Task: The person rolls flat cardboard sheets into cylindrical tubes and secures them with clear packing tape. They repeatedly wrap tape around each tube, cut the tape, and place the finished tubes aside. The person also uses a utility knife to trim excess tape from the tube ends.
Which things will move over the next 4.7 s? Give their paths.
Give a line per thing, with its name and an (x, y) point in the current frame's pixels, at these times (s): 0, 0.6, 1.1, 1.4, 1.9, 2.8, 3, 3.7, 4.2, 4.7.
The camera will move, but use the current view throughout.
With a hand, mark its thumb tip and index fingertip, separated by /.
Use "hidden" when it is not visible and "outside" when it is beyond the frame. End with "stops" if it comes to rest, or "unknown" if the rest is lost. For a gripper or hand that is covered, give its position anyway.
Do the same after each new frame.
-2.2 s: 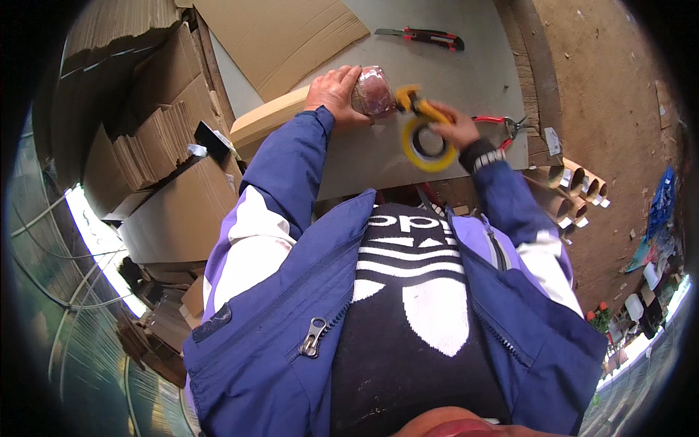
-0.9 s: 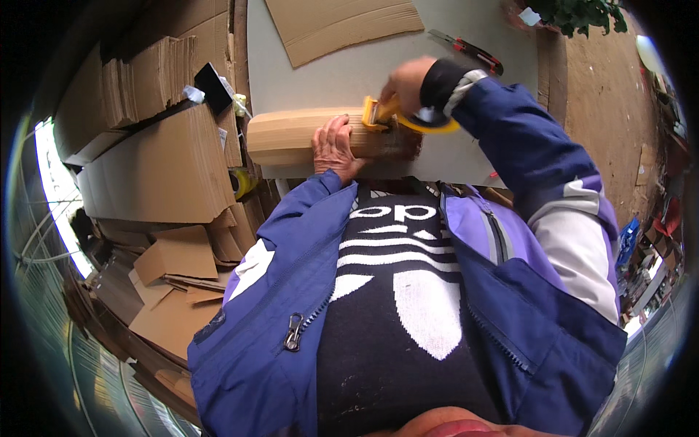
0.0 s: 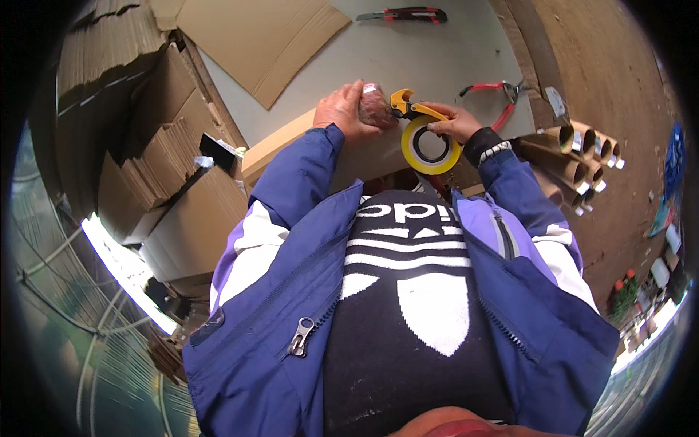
rolled cardboard tube with plant inside: (311, 131) (340, 141) (310, 123) (318, 119) (285, 169) (333, 216) (296, 216) (256, 186) stops
yellow tape dispenser: (426, 135) (349, 190) (424, 200) (438, 176) (473, 132) (433, 62) (415, 86) (411, 102) (402, 88) (429, 96)
left hand: (377, 131)/(358, 81) (375, 107)/(354, 68) (334, 135)/(315, 102) (263, 159)/(257, 160) (298, 157)/(293, 156) (341, 158)/(344, 146) (293, 138)/(327, 134) (261, 91)/(293, 89) (314, 77)/(332, 72) (388, 82)/(369, 44)
right hand: (431, 134)/(421, 113) (343, 190)/(332, 177) (425, 199)/(416, 176) (442, 172)/(439, 146) (482, 133)/(481, 102) (458, 87)/(449, 20) (445, 118)/(429, 42) (445, 134)/(417, 78) (442, 123)/(417, 57) (468, 112)/(437, 50)

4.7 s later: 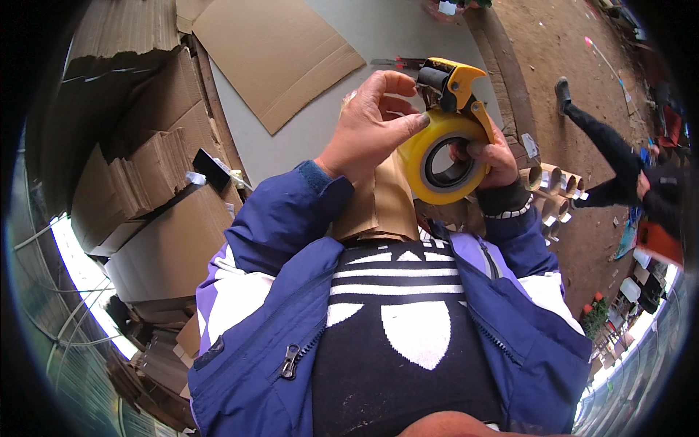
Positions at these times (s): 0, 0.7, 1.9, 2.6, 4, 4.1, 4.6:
rolled cardboard tube with plant inside: (379, 197) (379, 197) (379, 197) (365, 168) (312, 165) (314, 174) (304, 177)
yellow tape dispenser: (446, 137) (442, 144) (425, 141) (435, 179) (386, 169) (366, 147) (364, 192)
left hand: (425, 121)/(412, 88) (413, 104)/(416, 95) (312, 107)/(323, 118) (333, 197)/(329, 181) (288, 210)/(279, 192) (296, 224)/(274, 195) (299, 239)/(277, 213)
right hand: (477, 150)/(454, 101) (469, 156)/(442, 114) (465, 165)/(444, 107) (456, 175)/(425, 138) (408, 178)/(381, 143) (371, 147)/(338, 122) (385, 180)/(358, 154)

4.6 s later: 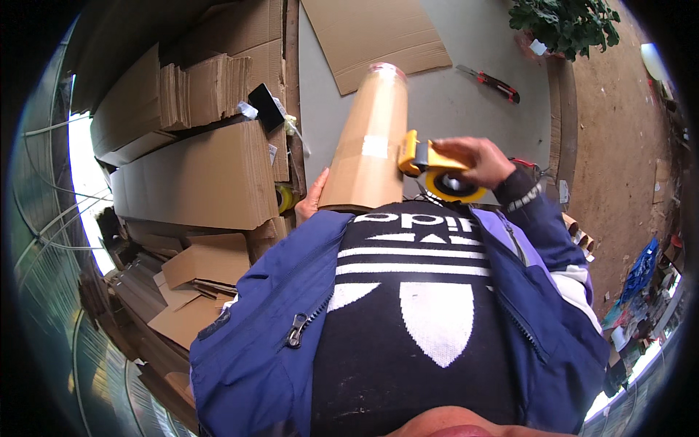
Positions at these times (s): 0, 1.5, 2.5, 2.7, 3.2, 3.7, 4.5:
rolled cardboard tube with plant inside: (369, 142) (336, 125) (342, 90) (342, 90) (342, 90) (342, 90) (355, 100)
yellow tape dispenser: (442, 169) (447, 125) (465, 143) stops
white paper label: (247, 109) (247, 109) (247, 108) (248, 105) (251, 97) (147, 154) (279, 172)
left hand: (344, 198)/(329, 166) (288, 113)/(295, 114) (283, 104)/(268, 102) (269, 99)/(265, 98) (267, 95)/(265, 96) (239, 113)/(211, 84) (345, 74)/(350, 42)
right hand: (448, 170)/(431, 139) (452, 123)/(457, 115) (466, 171)/(471, 153) (454, 179)/(460, 164) (449, 189)/(455, 175) (353, 112)/(339, 56) (400, 128)/(396, 113)

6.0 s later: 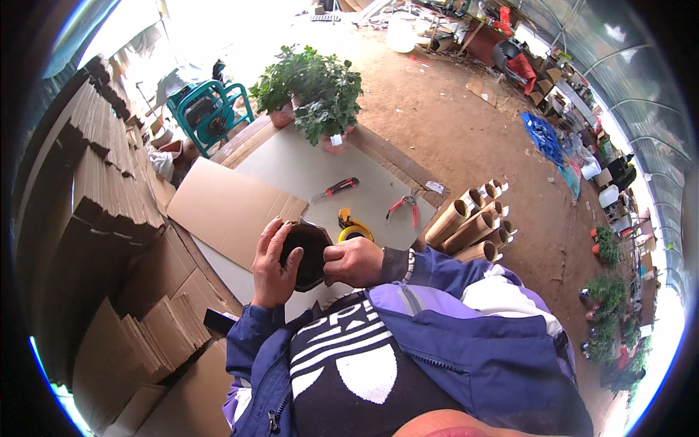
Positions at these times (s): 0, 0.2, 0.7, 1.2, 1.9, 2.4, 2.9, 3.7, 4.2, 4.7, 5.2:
rolled cardboard tube with plant inside: (305, 257) (327, 254) (450, 181) (504, 184) (494, 161) (454, 181) (453, 187) (451, 179) stops
yellow tape dispenser: (353, 229) (353, 229) (353, 229) (353, 229) (353, 229) (353, 229) (353, 229) (353, 229) (353, 229) (367, 218) (363, 188)
flat cardboard sheet: (229, 210) (229, 210) (229, 210) (229, 210) (229, 210) (229, 210) (229, 210) (229, 210) (239, 216) (251, 231) (255, 255)
white paper label: hidden hidden (451, 158) (496, 185) (506, 164) hidden hidden hidden hidden hidden hidden
left hand: (299, 251)/(287, 226) (326, 253)/(308, 221) (344, 230)/(341, 213) (380, 225)/(376, 222) (357, 206)/(353, 203) (366, 203)/(362, 200) (372, 201)/(367, 197) (392, 214)/(387, 204) (286, 251)/(266, 242) (310, 294)/(282, 278) (281, 266)/(263, 264)
right hand: (332, 280)/(337, 272) (347, 279)/(352, 271) (458, 225)/(467, 214) (495, 214)/(502, 215) (491, 176)/(497, 179) (452, 186)/(454, 191) (451, 194)/(456, 191) (445, 235)/(442, 230) (372, 249)/(376, 229) (379, 224)/(383, 213) (375, 175)/(379, 170)

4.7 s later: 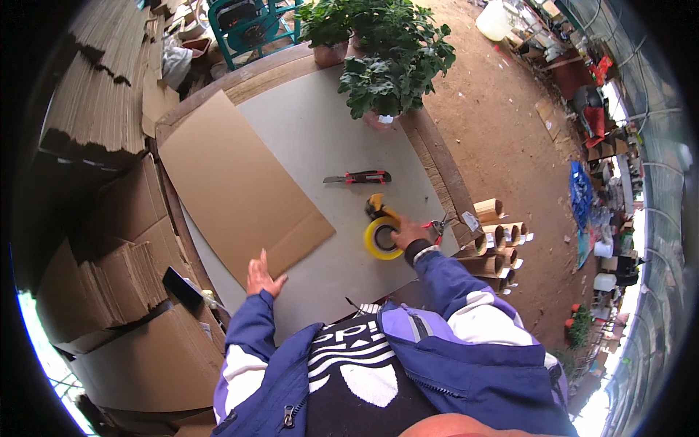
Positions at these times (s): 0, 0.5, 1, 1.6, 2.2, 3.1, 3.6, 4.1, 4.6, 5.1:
flat cardboard sheet: (240, 188) (241, 211) (247, 245) (247, 245) (247, 245) (247, 245) (247, 245) (247, 245) (247, 245) (263, 246)
leafy plant in plastic-wrapped pot: (417, 49) (417, 49) (433, 73) (441, 83) (462, 131) (255, 275) (244, 267) (249, 258) (257, 256) (270, 270)
white paper label: hidden hidden hidden hidden hidden hidden (277, 265) (231, 322) (196, 317) (196, 317)
left hand: (285, 280)/(260, 252) (264, 237)/(244, 228) (272, 224)/(251, 218) (273, 225)/(251, 220) (273, 223)/(254, 216) (307, 273)/(314, 262) (290, 265)/(283, 262) (238, 322)/(237, 324) (271, 303)/(276, 302) (297, 292)/(298, 291)
right hand: (391, 234)/(401, 221) (412, 175)/(419, 169) (417, 115)/(421, 103) (413, 123)/(416, 115) (460, 178)/(459, 157) (295, 256)/(288, 236) (314, 256)/(286, 222) (317, 249)/(289, 218) (324, 248)/(293, 215) (331, 251)/(298, 226)

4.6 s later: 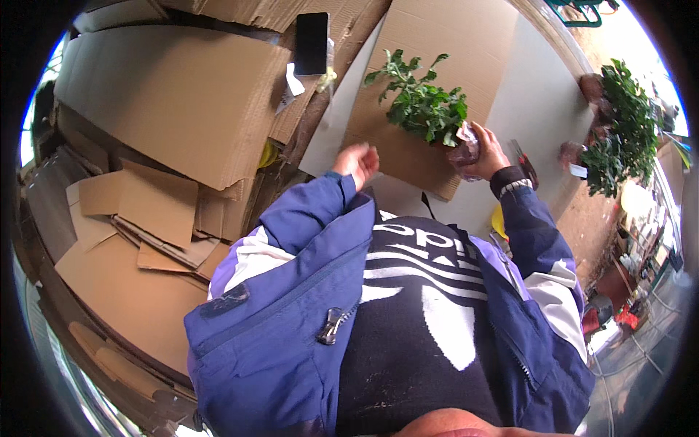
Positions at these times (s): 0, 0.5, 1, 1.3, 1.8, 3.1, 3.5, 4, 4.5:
flat cardboard sheet: (437, 93) (433, 110) (443, 110) (440, 108) (424, 129) (434, 108) (450, 110) (471, 92) (485, 79)
leafy plant in plastic-wrapped pot: (433, 114) (428, 131) (421, 149) (422, 147) (421, 145) (421, 147) (425, 131) (443, 104) (448, 95)
left hand: (362, 144)/(365, 148) (386, 160)/(386, 160) (402, 173)/(398, 167) (427, 184)/(429, 180) (435, 182)/(436, 178) (444, 189)/(448, 185) (451, 187)/(461, 177) (456, 161)/(479, 143) (456, 139)/(468, 119)
right hand: (462, 169)/(473, 123) (464, 178)/(469, 134) (460, 191)/(463, 148) (461, 190)/(463, 145) (459, 190)/(462, 146) (448, 200)/(466, 158) (459, 178)/(470, 135) (472, 146)/(478, 106) (463, 164)/(483, 132)

